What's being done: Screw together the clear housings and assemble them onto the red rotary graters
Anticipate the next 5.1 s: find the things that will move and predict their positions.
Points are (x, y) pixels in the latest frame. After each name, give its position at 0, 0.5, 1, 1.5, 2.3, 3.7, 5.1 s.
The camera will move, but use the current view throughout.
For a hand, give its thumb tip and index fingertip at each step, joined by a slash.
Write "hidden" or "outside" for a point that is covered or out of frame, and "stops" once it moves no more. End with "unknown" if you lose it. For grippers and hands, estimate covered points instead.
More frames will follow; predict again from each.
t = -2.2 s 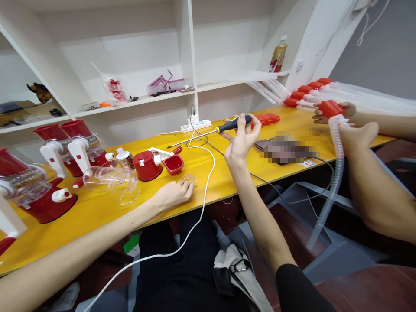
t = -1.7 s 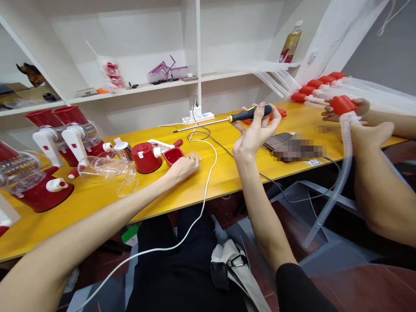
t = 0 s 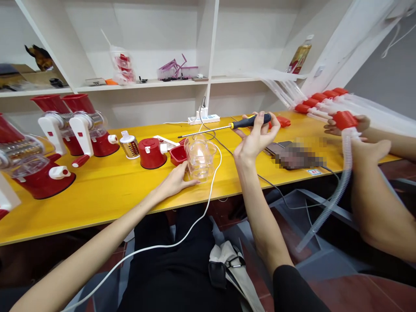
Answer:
black and yellow screwdriver: (234, 125) (236, 124) (236, 124) (233, 125) (230, 126) (206, 148) (203, 146)
clear plastic grater housing: (198, 159) (197, 150) (190, 143) stops
red rotary grater body with clear housing: (36, 168) (36, 168) (36, 168) (36, 168) (36, 168) (36, 168) (144, 165)
red food pusher cup: (6, 131) (6, 131) (6, 131) (6, 131) (6, 131) (6, 131) (130, 127)
white crank handle with red grip: (6, 192) (6, 192) (6, 192) (6, 192) (6, 192) (6, 192) (110, 177)
left hand: (199, 181)/(195, 164) (197, 170)/(190, 159) (191, 168)/(186, 169) (198, 165)/(185, 171) (154, 161)/(136, 153) (42, 178)/(13, 169) (139, 156)/(121, 142)
right hand: (265, 112)/(268, 116) (269, 112)/(272, 115) (270, 111)/(271, 115) (261, 117)/(267, 116) (261, 113)/(264, 115) (200, 144)/(215, 117) (201, 137)/(210, 116)

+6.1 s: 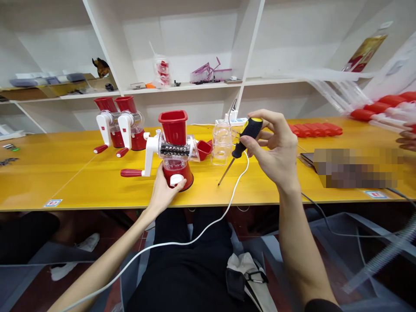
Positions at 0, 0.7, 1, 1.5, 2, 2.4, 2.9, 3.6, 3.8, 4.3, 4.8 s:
black and yellow screwdriver: (240, 148) (238, 148) (238, 147) (238, 147) (240, 146) (241, 145) (239, 146) (283, 128) (276, 126) (240, 132) (225, 137)
left hand: (185, 179)/(168, 160) (183, 174)/(167, 155) (186, 178)/(166, 155) (185, 176)/(167, 155) (187, 179)/(168, 153) (184, 174)/(165, 154) (185, 174)/(166, 154) (178, 174)/(168, 156) stops
right hand: (239, 141)/(247, 118) (238, 138)/(245, 118) (238, 136)/(244, 117) (238, 137)/(244, 116) (238, 137)/(244, 115) (239, 135)/(245, 114) (238, 137)/(245, 115) (331, 107)/(344, 101) (320, 108)/(333, 104) (269, 118)/(273, 121) (245, 124)/(248, 132)

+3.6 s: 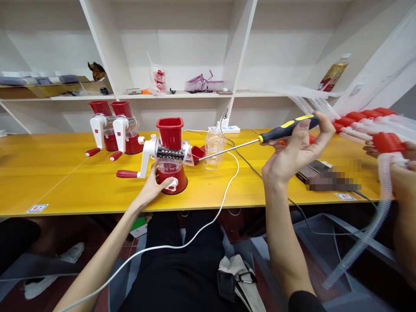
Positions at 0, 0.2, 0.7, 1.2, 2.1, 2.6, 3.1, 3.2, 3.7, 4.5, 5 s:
black and yellow screwdriver: (266, 137) (261, 135) (231, 139) (217, 143) (222, 141) (228, 150) (193, 165) (190, 170) (187, 168) (193, 166) (193, 166)
red rotary grater body with clear housing: (172, 165) (171, 164) (171, 164) (172, 164) (171, 164) (162, 165) (156, 164) (156, 164) (163, 168) (167, 172) (168, 168)
red food pusher cup: (170, 133) (170, 133) (170, 133) (171, 134) (170, 134) (157, 133) (150, 132) (151, 133) (161, 136) (157, 139) (187, 108)
white crank handle with red grip: (145, 161) (145, 161) (145, 161) (145, 162) (145, 161) (134, 171) (130, 177) (130, 177) (134, 173) (139, 171) (139, 170)
left hand: (172, 177)/(163, 160) (172, 177)/(163, 162) (172, 178)/(163, 161) (172, 177)/(165, 161) (173, 177)/(164, 161) (169, 172)/(156, 162) (164, 168)/(150, 156) (164, 168)/(150, 158) (167, 173)/(159, 165) (170, 177)/(168, 169) (170, 178)/(168, 171)
right hand: (304, 121)/(313, 117) (295, 121)/(306, 119) (255, 128)/(260, 131) (235, 132)/(238, 140) (242, 131)/(248, 133) (240, 134)/(248, 131) (199, 167)/(198, 161) (195, 173)/(195, 167) (194, 170)/(196, 164) (152, 137)/(159, 126) (189, 111)/(201, 99)

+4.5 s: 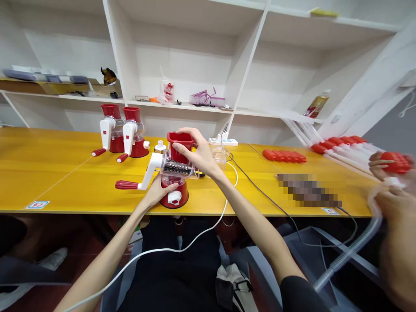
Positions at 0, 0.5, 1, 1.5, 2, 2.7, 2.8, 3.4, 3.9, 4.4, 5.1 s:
black and yellow screwdriver: (200, 174) (200, 174) (200, 174) (200, 174) (200, 174) (200, 174) (200, 174) (200, 174) (200, 174) (200, 174) (213, 185)
red rotary grater body with clear housing: (176, 177) (177, 174) (177, 173) (178, 174) (180, 171) (182, 168) (182, 168) (184, 169) (175, 171) (173, 168) (172, 169)
red food pusher cup: (180, 146) (216, 125) (237, 166) (229, 170) (232, 173) stops
white crank handle with red grip: (149, 173) (149, 173) (149, 173) (149, 173) (152, 173) (159, 171) (157, 174) (169, 189) (190, 188) stops
left hand: (179, 182)/(175, 175) (179, 183)/(175, 176) (180, 182)/(175, 176) (180, 183)/(177, 177) (180, 180)/(176, 172) (161, 169)/(164, 170) (152, 158)/(153, 157) (179, 188)/(165, 178) (171, 172)/(159, 162) (182, 184)/(161, 158) (180, 185)/(158, 159)
right hand: (174, 144)/(178, 134) (212, 126)/(221, 117) (231, 158)/(238, 155) (224, 168)/(228, 163) (227, 159)/(234, 150) (178, 181)/(203, 151) (176, 184)/(202, 152) (175, 187)/(198, 152) (182, 181)/(182, 164) (191, 177)/(190, 169) (189, 184)/(191, 177)

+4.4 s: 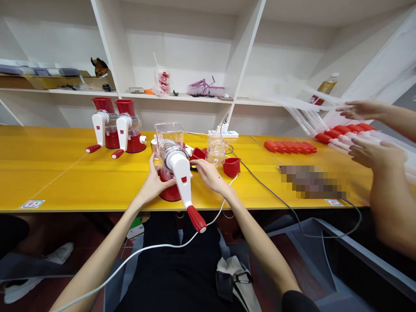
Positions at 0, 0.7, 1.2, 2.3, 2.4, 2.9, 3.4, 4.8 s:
black and yellow screwdriver: (194, 167) (210, 179) (220, 186) (248, 179) stops
red rotary grater body with clear housing: (169, 164) (167, 164) (167, 164) (172, 161) (171, 161) (170, 158) (170, 159) (167, 154)
white crank handle with red grip: (184, 183) (185, 183) (184, 183) (194, 177) (193, 175) (189, 178) (191, 177) (199, 173)
left hand: (178, 179)/(157, 153) (177, 180)/(153, 154) (177, 180)/(152, 154) (184, 176)/(162, 158) (184, 175)/(168, 164) (181, 177)/(170, 169) (182, 176)/(170, 168) (178, 169)/(164, 161)
right hand: (188, 172)/(188, 164) (187, 179)/(188, 171) (219, 192)/(223, 188) (231, 178)/(231, 177) (211, 180)/(209, 179) (185, 170)/(174, 183) (189, 172)/(180, 180) (197, 174)/(189, 174)

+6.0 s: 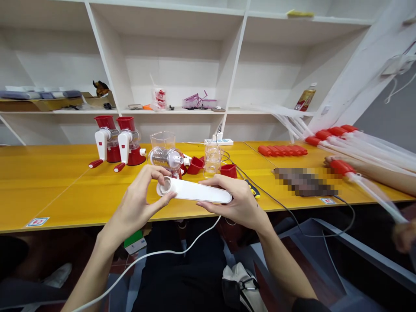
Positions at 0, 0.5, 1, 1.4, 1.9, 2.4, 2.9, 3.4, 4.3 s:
white crank handle with red grip: (194, 191) (193, 191) (193, 194) (201, 201) (200, 197) (199, 197) (199, 197) (198, 202) (206, 200)
left hand: (173, 191)/(166, 187) (177, 182)/(170, 186) (177, 184)/(171, 192) (186, 189)/(183, 197) (186, 189)/(181, 193) (179, 192)/(171, 202) (178, 192)/(164, 207) (171, 197)/(160, 212) (188, 201)/(172, 214)
right hand: (196, 203)/(199, 189) (191, 202)/(193, 184) (193, 203)/(195, 191) (202, 210)/(208, 205) (203, 206)/(210, 201) (197, 204)/(211, 198) (197, 207)/(211, 199) (210, 214)/(223, 207) (206, 200)/(205, 195)

